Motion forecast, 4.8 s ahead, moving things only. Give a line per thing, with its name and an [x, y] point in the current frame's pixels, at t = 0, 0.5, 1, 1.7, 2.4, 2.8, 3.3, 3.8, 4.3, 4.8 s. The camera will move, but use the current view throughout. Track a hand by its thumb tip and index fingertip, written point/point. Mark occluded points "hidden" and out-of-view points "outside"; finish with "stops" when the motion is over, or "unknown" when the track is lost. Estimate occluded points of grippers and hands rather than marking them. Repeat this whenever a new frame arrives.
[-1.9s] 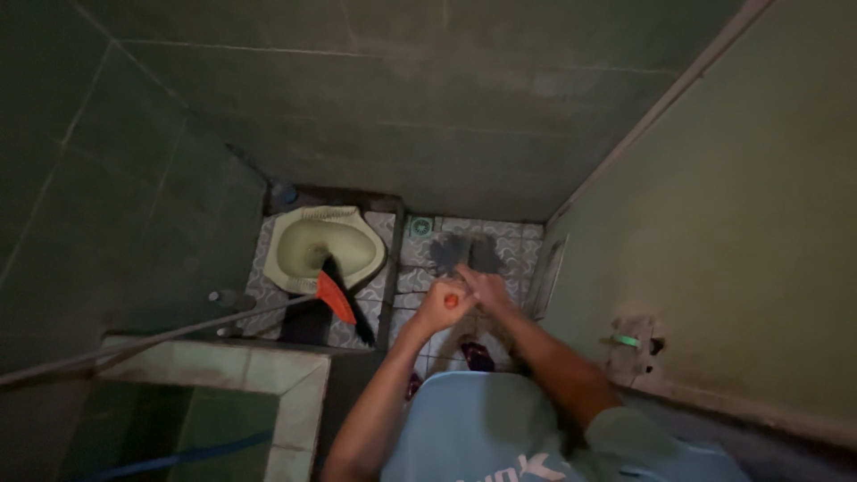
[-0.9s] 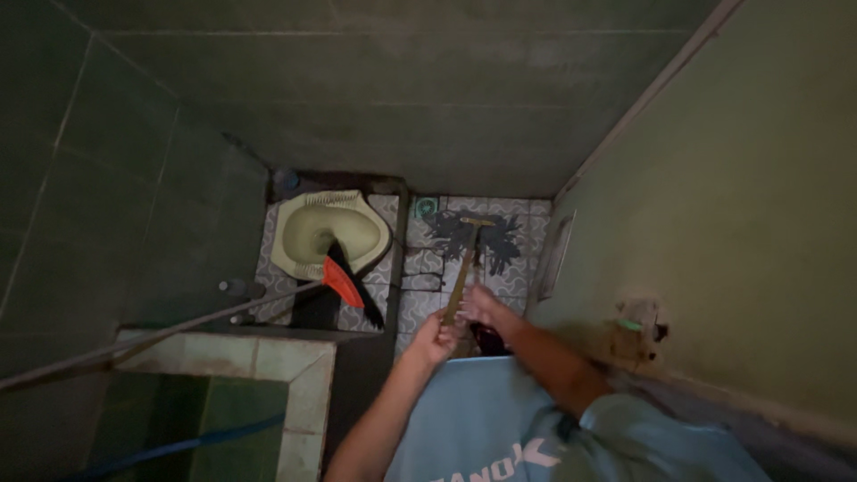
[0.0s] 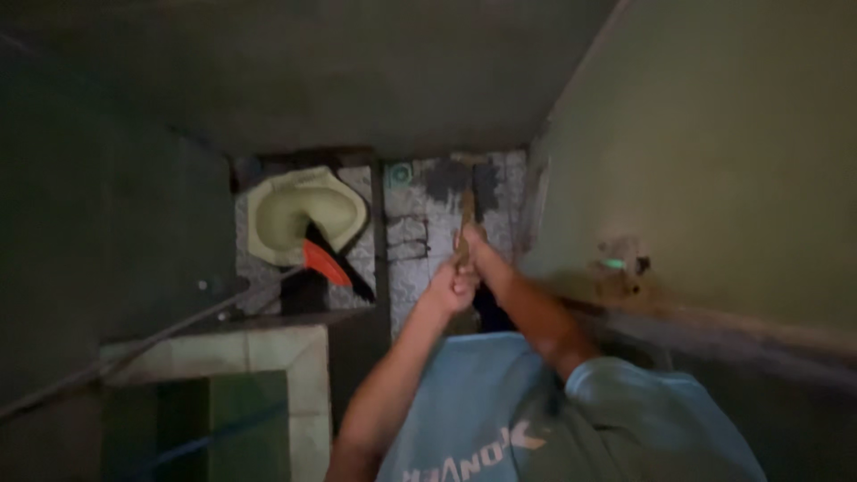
grey string mop with wooden handle: [467, 208] [485, 206] [469, 214] [434, 212] [430, 218] [441, 228] [470, 184] [478, 208] [469, 220] [464, 204]
left hand: [463, 257]/[465, 265] [482, 248]/[485, 252] [454, 257]/[454, 259] [423, 238]/[425, 245] [421, 261]/[418, 269] [435, 260]/[436, 271] [455, 232]/[458, 234] [454, 252]/[451, 260] [459, 254]/[457, 254] [448, 243]/[445, 253]
right hand: [464, 221]/[458, 234] [482, 217]/[474, 227] [455, 227]/[447, 237] [424, 215]/[416, 224] [419, 234]/[415, 241] [437, 241]/[436, 245] [451, 205]/[452, 211] [452, 233]/[463, 231] [448, 222]/[448, 227] [460, 240]/[446, 213]

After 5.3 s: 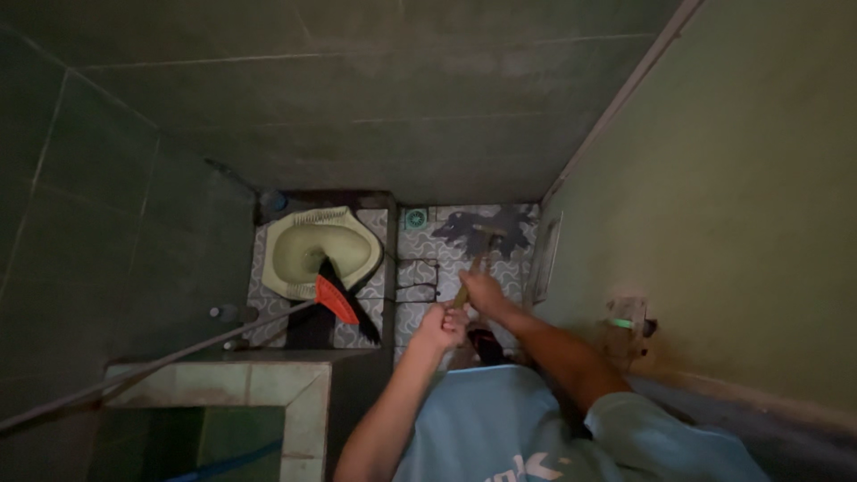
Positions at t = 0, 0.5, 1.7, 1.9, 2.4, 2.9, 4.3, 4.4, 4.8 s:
grey string mop with wooden handle: [477, 262] [474, 257] [461, 272] [460, 268] [456, 246] [458, 258] [463, 269] [467, 270] [478, 251]
left hand: [456, 300]/[461, 304] [463, 284]/[468, 286] [457, 290]/[451, 295] [455, 282]/[452, 285] [454, 283]/[453, 290] [440, 280]/[438, 285] [451, 296]/[449, 295] [455, 297]/[450, 300] [470, 293]/[467, 297]
right hand: [463, 286]/[464, 280] [469, 282]/[468, 269] [451, 296]/[454, 280] [453, 288]/[452, 274] [448, 274]/[440, 260] [443, 290]/[446, 271] [448, 294]/[448, 287] [456, 304]/[451, 291] [468, 284]/[463, 270]

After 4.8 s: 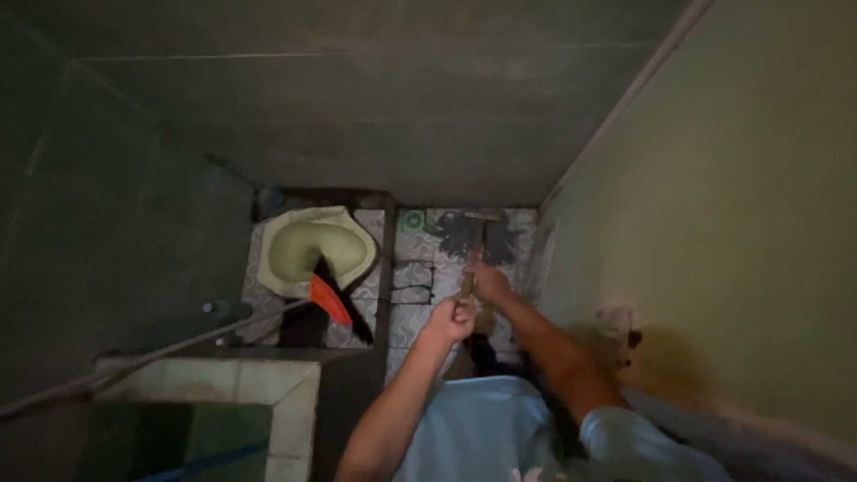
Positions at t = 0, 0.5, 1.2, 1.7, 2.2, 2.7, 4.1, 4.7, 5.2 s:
grey string mop with wooden handle: [477, 252] [476, 267] [459, 260] [455, 263] [462, 257] [460, 276] [452, 255] [458, 271] [451, 251]
left hand: [467, 294]/[464, 298] [455, 290]/[451, 291] [442, 297]/[440, 305] [435, 283]/[431, 292] [446, 299]/[442, 306] [427, 293]/[423, 296] [447, 289]/[445, 291] [450, 292]/[444, 295] [455, 292]/[448, 298]
right hand: [466, 284]/[461, 271] [459, 283]/[462, 276] [451, 292]/[447, 272] [445, 279]/[445, 271] [455, 289]/[445, 272] [445, 299]/[440, 280] [451, 286]/[444, 264] [454, 308]/[454, 279] [446, 281]/[441, 268]

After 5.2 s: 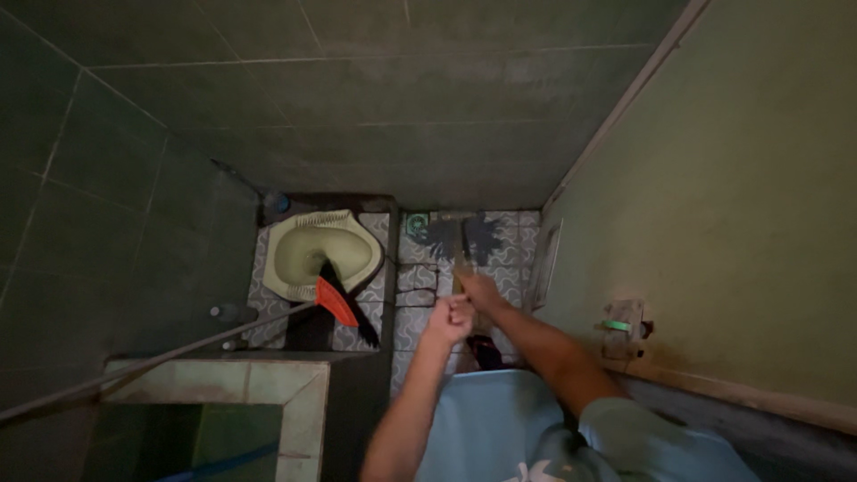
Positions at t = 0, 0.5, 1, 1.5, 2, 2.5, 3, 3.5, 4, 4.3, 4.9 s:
grey string mop with wooden handle: [458, 253] [469, 274] [464, 253] [462, 254] [469, 259] [465, 248] [468, 262] [471, 275] [466, 249] [462, 241] [465, 238]
left hand: [463, 293]/[455, 300] [445, 295]/[438, 301] [463, 293]/[457, 300] [449, 296]/[447, 302] [449, 280]/[457, 287] [458, 273]/[460, 274] [461, 296]/[461, 301] [471, 301]/[466, 310] [462, 281]/[464, 288] [453, 267]/[445, 277] [452, 272]/[448, 279]
right hand: [454, 283]/[448, 270] [457, 303]/[455, 290] [457, 289]/[453, 270] [456, 292]/[450, 277] [464, 284]/[456, 267] [464, 276]/[456, 255] [463, 298]/[455, 282] [466, 309]/[462, 290] [458, 278]/[454, 264] [453, 260]/[446, 258] [451, 262]/[443, 250]

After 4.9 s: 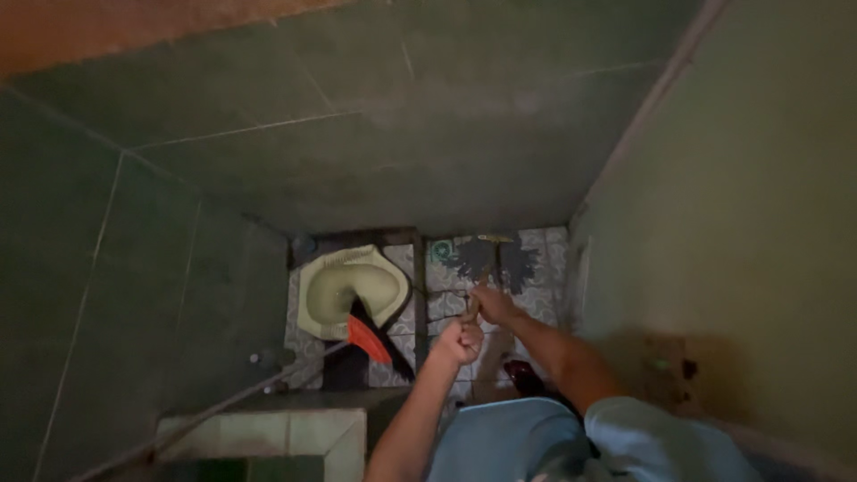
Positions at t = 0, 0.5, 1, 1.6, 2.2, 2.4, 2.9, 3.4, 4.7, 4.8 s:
grey string mop with wooden handle: [485, 274] [507, 308] [496, 283] [479, 279] [485, 289] [486, 289] [481, 266] [478, 265] [496, 288] [494, 280]
left hand: [475, 310]/[471, 318] [491, 317]/[484, 321] [494, 304]/[487, 309] [472, 305]/[473, 310] [465, 329]/[468, 328] [474, 324]/[476, 325] [461, 297]/[468, 294] [453, 308]/[455, 308] [497, 319]/[497, 329] [496, 316]/[496, 323]
right hand: [473, 300]/[464, 288] [490, 329]/[494, 314] [491, 283]/[487, 289] [479, 277]/[468, 287] [471, 304]/[472, 314] [473, 300]/[475, 304] [470, 266]/[471, 275] [463, 274]/[464, 284] [485, 289]/[493, 300] [485, 286]/[492, 296]

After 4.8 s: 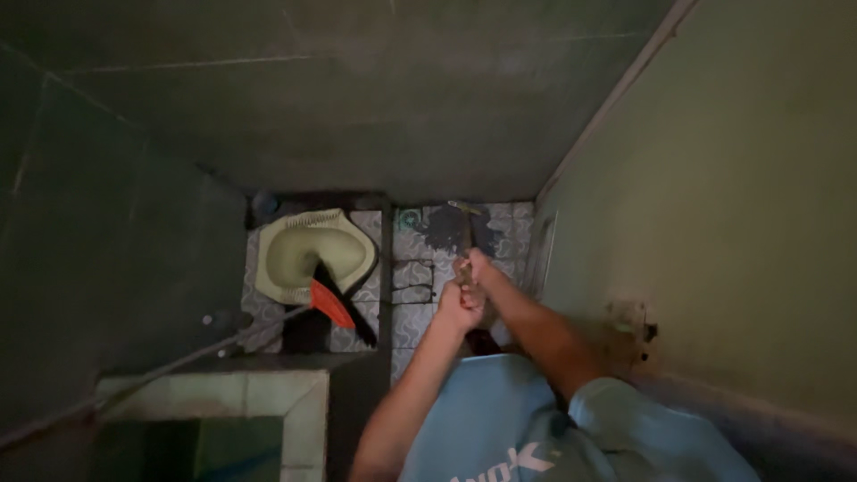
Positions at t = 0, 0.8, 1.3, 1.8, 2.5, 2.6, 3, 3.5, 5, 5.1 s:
grey string mop with wooden handle: [466, 240] [457, 220] [469, 252] [477, 280] [448, 237] [448, 228] [450, 242] [470, 265] [493, 260] [492, 266]
left hand: [466, 274]/[466, 280] [434, 245]/[439, 240] [452, 287]/[453, 292] [454, 301]/[459, 299] [443, 260]/[444, 276] [443, 252]/[442, 262] [445, 274]/[446, 281] [463, 290]/[462, 290] [471, 290]/[471, 293] [469, 293]/[470, 298]
right hand: [456, 246]/[463, 256] [438, 226]/[441, 236] [447, 268]/[453, 269] [453, 287]/[452, 292] [439, 246]/[440, 254] [435, 236]/[436, 245] [447, 248]/[441, 263] [452, 269]/[456, 278] [477, 263]/[467, 286] [473, 269]/[463, 288]

